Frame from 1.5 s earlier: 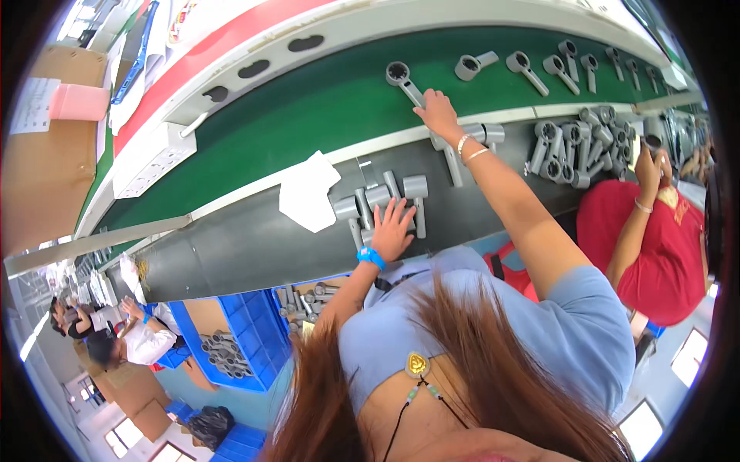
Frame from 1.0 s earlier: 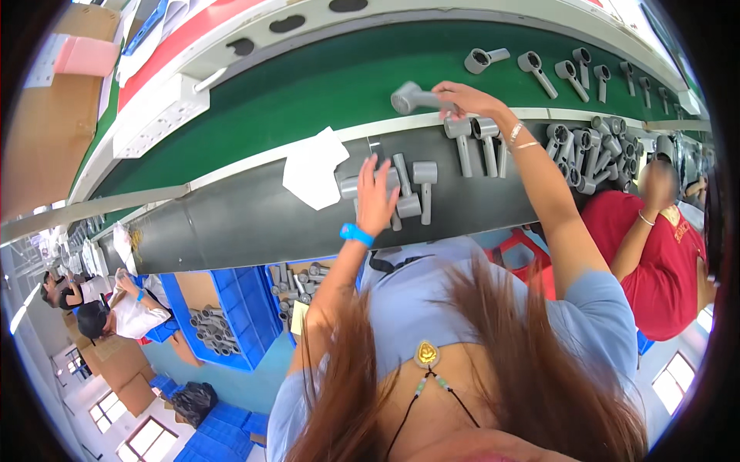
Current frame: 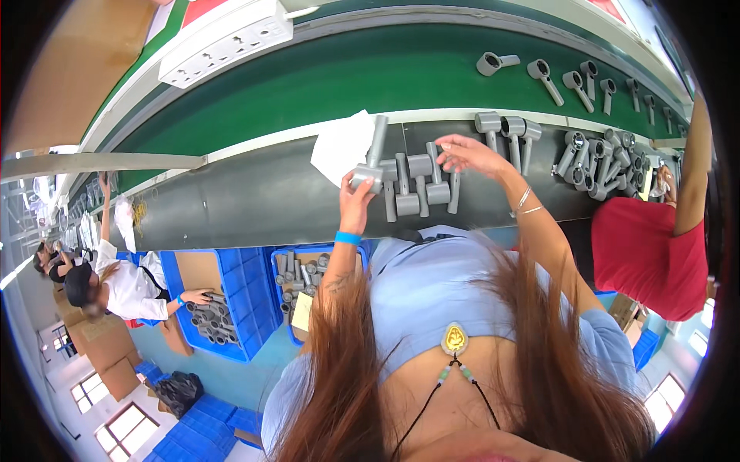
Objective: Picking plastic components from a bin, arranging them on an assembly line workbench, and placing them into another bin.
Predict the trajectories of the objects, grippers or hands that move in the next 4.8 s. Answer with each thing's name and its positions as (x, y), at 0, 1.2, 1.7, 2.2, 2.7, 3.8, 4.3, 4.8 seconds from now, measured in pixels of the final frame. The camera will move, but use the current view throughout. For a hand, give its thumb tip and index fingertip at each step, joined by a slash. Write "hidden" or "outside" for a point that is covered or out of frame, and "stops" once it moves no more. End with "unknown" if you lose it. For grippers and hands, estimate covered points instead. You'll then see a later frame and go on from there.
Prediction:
gray plastic fan housing: (371, 164) (357, 192) (393, 186) (520, 168) (546, 144) (553, 146) stops
gray plastic fan housing: (489, 128) (489, 128) (489, 128) (489, 128) (489, 128) (475, 175) (472, 176) (468, 179)
left hand: (372, 182)/(361, 169) (354, 206)/(347, 202) (383, 202)/(370, 181) (416, 187)/(410, 169) (392, 188)/(388, 181) (419, 201)/(419, 191) (436, 181)/(436, 173) (451, 175)/(452, 167)
right hand: (446, 144)/(437, 144) (448, 178)/(443, 179) (436, 189)/(430, 152) (513, 189)/(523, 185) (541, 160)/(548, 159) (478, 146)/(479, 147) (471, 193)/(477, 180) (493, 170)/(503, 153)

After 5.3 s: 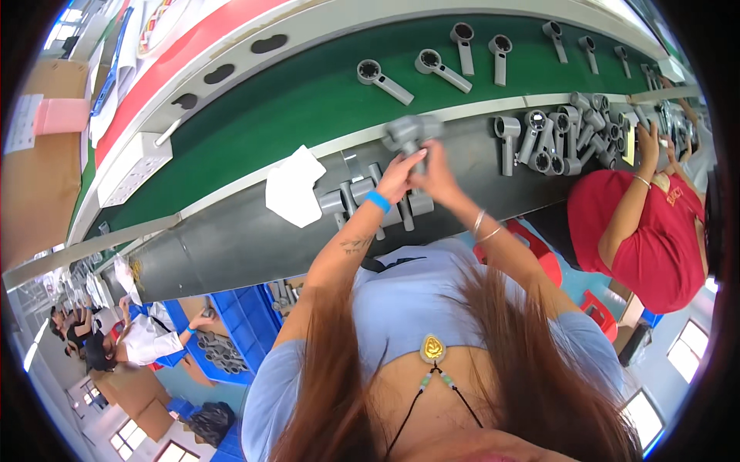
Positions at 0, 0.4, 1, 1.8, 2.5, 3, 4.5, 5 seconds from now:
gray plastic fan housing: (404, 136) (274, 231) (279, 238) (280, 237) (279, 242) (282, 244) (278, 238) (269, 248)
gray plastic fan housing: (427, 132) (289, 215) (293, 222) stops
gray plastic fan housing: (379, 80) (379, 80) (351, 99) (491, 140) (475, 142) (481, 145) (405, 204) (358, 227)
gray plastic fan housing: (438, 68) (431, 69) (358, 83) (499, 146) (447, 147) stops
gray plastic fan housing: (464, 44) (464, 44) (464, 44) (464, 44) (464, 44) (409, 53) (480, 151) (480, 151)
gray plastic fan housing: (501, 54) (501, 54) (501, 54) (501, 54) (501, 54) (447, 46) (497, 170) (497, 170)
left hand: (419, 158)/(418, 154) (300, 226)/(293, 216) (299, 236)/(291, 233) (295, 234)/(286, 230) (292, 240)/(283, 238) (295, 245)/(287, 243) (292, 246)/(277, 246) (287, 252)/(273, 252)
right hand: (413, 175)/(428, 143) (432, 93)/(439, 75) (365, 121)/(366, 107) (487, 163)/(501, 157) (469, 139)/(481, 131) (402, 75)/(422, 68) (438, 200)/(435, 190) (318, 244)/(322, 226)

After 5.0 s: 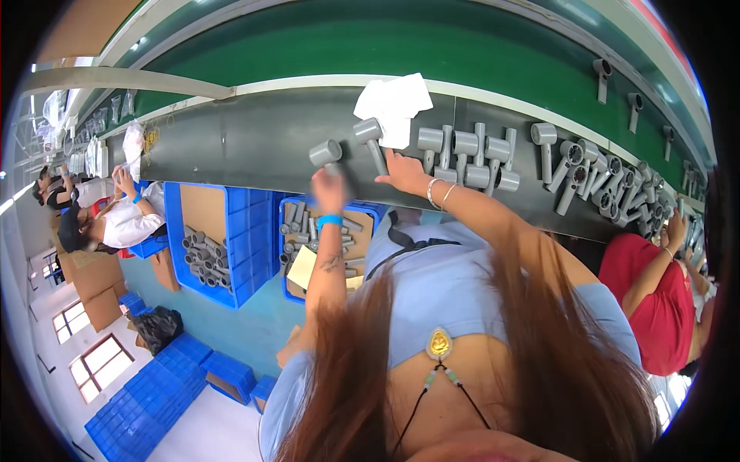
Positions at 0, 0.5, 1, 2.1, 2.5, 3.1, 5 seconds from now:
gray plastic fan housing: (478, 166) (478, 166) (478, 166) (478, 166) (478, 166) (472, 167) (374, 392)
gray plastic fan housing: (328, 159) (333, 156) (395, 143) (390, 144) (389, 142) (393, 143) (412, 432)
gray plastic fan housing: (371, 140) (404, 177) (410, 166) (405, 155) (404, 153) (409, 157) (430, 426)
gray plastic fan housing: (509, 171) (509, 171) (498, 175) (524, 172) (526, 167) (512, 162) outside
gray plastic fan housing: (496, 158) (496, 158) (496, 158) (494, 158) (494, 155) (495, 147) (359, 427)
left hand: (341, 173)/(324, 168) (339, 175)/(327, 163) (396, 165)/(387, 151) (436, 164)/(415, 160) (431, 162)/(415, 158) (435, 163)/(418, 159) (415, 431)/(416, 426)
right hand: (384, 176)/(394, 160) (403, 148)/(392, 149) (489, 138)/(487, 126) (491, 172)/(495, 167) (484, 173)/(490, 163) (471, 166)/(483, 165) (355, 421)/(365, 416)

